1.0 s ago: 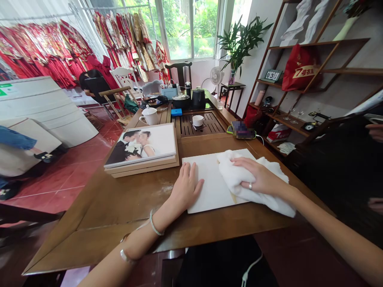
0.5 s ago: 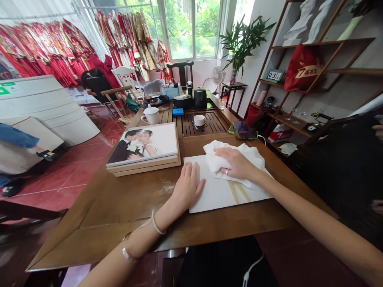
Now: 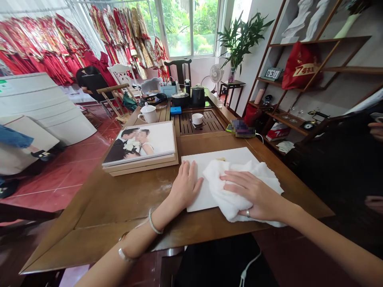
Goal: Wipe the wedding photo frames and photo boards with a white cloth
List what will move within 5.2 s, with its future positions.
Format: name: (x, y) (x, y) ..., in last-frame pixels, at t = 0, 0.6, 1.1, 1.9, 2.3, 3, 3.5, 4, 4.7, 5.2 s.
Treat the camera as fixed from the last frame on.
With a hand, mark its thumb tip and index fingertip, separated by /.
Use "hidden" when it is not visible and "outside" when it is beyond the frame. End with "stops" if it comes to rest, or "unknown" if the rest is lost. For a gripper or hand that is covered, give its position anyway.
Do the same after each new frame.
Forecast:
white cloth: (242, 189) (232, 162) (233, 187) (222, 163) (232, 198) (212, 170) (222, 200) (236, 187) (239, 197) (273, 178)
left hand: (201, 178)/(194, 163) (201, 178)/(195, 163) (195, 175)/(195, 163) (191, 170)/(193, 157) (196, 167)/(191, 157) (190, 162)/(189, 154) (186, 161)/(193, 158) (197, 178)/(197, 167) (192, 178)/(193, 161) (196, 177)/(195, 162)
right hand: (235, 206)/(223, 191) (211, 165)/(207, 152) (225, 203)/(210, 190) (204, 170)/(195, 155) (221, 216)/(199, 191) (192, 177)/(186, 162) (202, 216)/(191, 191) (221, 187)/(207, 169) (236, 208)/(212, 192) (259, 174)/(245, 162)

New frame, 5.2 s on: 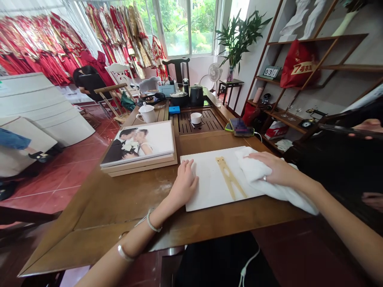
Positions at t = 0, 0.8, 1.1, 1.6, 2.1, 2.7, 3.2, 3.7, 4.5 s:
white cloth: (272, 177) (291, 191) (274, 171) (262, 170) (268, 173) (252, 168) (273, 184) (240, 160) (260, 193)
right hand: (258, 173)/(244, 161) (279, 188)/(259, 174) (262, 167)/(248, 156) (254, 174)/(235, 161) (257, 176)/(242, 164) (241, 171)/(227, 161) (256, 183)/(240, 170) (225, 163)/(216, 151) (254, 204)/(228, 189)

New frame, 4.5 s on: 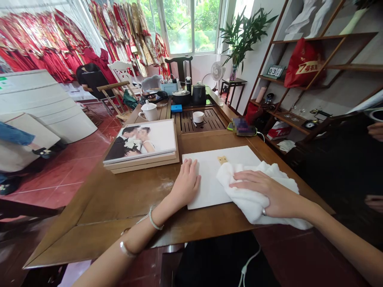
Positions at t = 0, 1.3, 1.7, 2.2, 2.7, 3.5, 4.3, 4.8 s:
white cloth: (262, 193) (245, 188) (230, 162) (228, 184) (224, 170) (217, 188) (271, 180) (254, 156)
left hand: (198, 176)/(197, 162) (198, 176)/(197, 162) (198, 175)/(197, 161) (191, 169)/(193, 157) (193, 167)/(194, 157) (189, 159)/(192, 155) (198, 176)/(197, 162) (198, 175)/(200, 168)
right hand: (256, 204)/(229, 188) (237, 197)/(215, 184) (213, 166)/(203, 153) (221, 208)/(204, 183) (208, 176)/(200, 161) (192, 201)/(187, 177) (255, 177)/(244, 162) (242, 155)/(234, 144)

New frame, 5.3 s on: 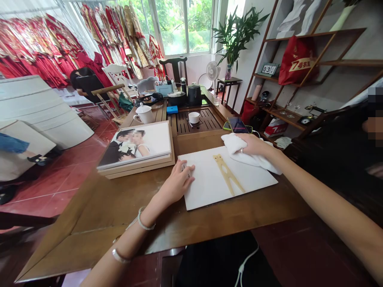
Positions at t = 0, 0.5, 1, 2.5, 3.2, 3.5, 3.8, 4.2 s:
white cloth: (249, 152) (270, 186) (248, 157) (239, 166) (233, 156) (228, 166) (228, 179) (227, 159)
right hand: (238, 151)/(229, 142) (262, 189)/(246, 175) (233, 157)/(226, 146) (232, 173)/(217, 161) (217, 158)/(209, 149) (222, 179)/(206, 172) (226, 188)/(208, 184) (213, 166)/(209, 149)

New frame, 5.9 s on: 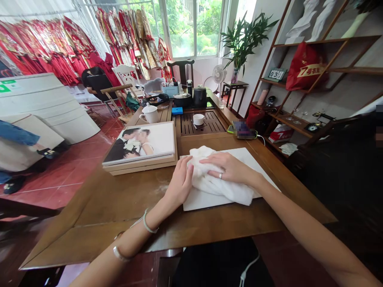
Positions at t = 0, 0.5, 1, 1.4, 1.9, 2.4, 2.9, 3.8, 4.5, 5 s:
white cloth: (220, 175) (208, 168) (223, 202) (249, 190) (248, 162) (274, 193) (251, 161) (265, 181) (251, 177) (242, 167)
left hand: (191, 165)/(194, 158) (194, 167)/(191, 154) (191, 164)/(196, 164) (196, 179)/(196, 167) stops
right hand: (208, 174)/(198, 165) (193, 173)/(186, 162) (215, 213)/(198, 202) (237, 184)/(226, 171) (236, 157)/(230, 145) (267, 199)/(254, 183) (244, 160)/(235, 150) (259, 184)/(246, 171) (251, 184)/(236, 174) (235, 166)/(224, 156)

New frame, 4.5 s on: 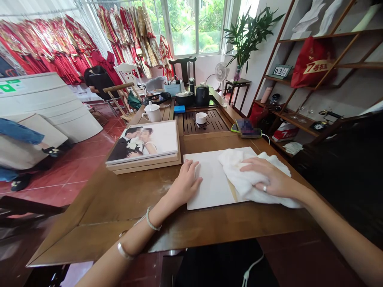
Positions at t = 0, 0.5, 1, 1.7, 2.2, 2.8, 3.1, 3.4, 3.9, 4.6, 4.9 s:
white cloth: (256, 177) (247, 166) (235, 165) (238, 172) (233, 195) (215, 167) (217, 178) (232, 202) (268, 181) (275, 183) (280, 185)
left hand: (200, 178)/(200, 164) (200, 178)/(199, 164) (199, 177)/(198, 164) (196, 173)/(198, 161) (196, 169)/(199, 160) (201, 170)/(196, 155) (202, 170)/(198, 157) (201, 170)/(201, 164) (202, 178)/(200, 167) stops
right hand: (256, 183)/(240, 174) (240, 166)/(228, 155) (225, 173)/(213, 162) (221, 170)/(214, 159) (219, 200)/(207, 185) (201, 169)/(194, 157) (199, 183)/(193, 172) (219, 215)/(205, 197) (254, 173)/(250, 158) (260, 180)/(252, 165) (265, 180)/(256, 165)

